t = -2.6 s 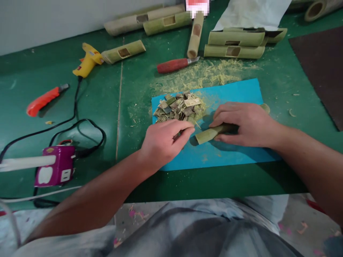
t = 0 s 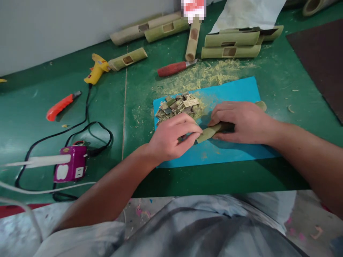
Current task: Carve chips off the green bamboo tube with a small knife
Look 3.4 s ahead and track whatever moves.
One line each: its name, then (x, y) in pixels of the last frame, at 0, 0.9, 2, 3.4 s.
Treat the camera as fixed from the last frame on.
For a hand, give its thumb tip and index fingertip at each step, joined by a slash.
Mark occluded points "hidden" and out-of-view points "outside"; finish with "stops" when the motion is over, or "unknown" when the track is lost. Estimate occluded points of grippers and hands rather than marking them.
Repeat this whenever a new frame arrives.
small carving knife: (190, 133) (195, 129) (199, 127) (196, 125)
left hand: (198, 132)/(202, 135) (205, 127)/(209, 128) (211, 128)/(212, 130) (200, 123)/(204, 123)
right hand: (215, 136)/(213, 131) (215, 136)/(213, 130) (221, 133)/(215, 130) (221, 130)/(216, 125)

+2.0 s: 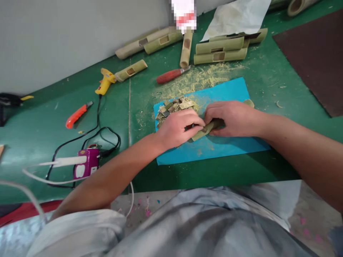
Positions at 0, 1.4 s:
left hand: (203, 126)/(205, 128) (193, 122)/(197, 122)

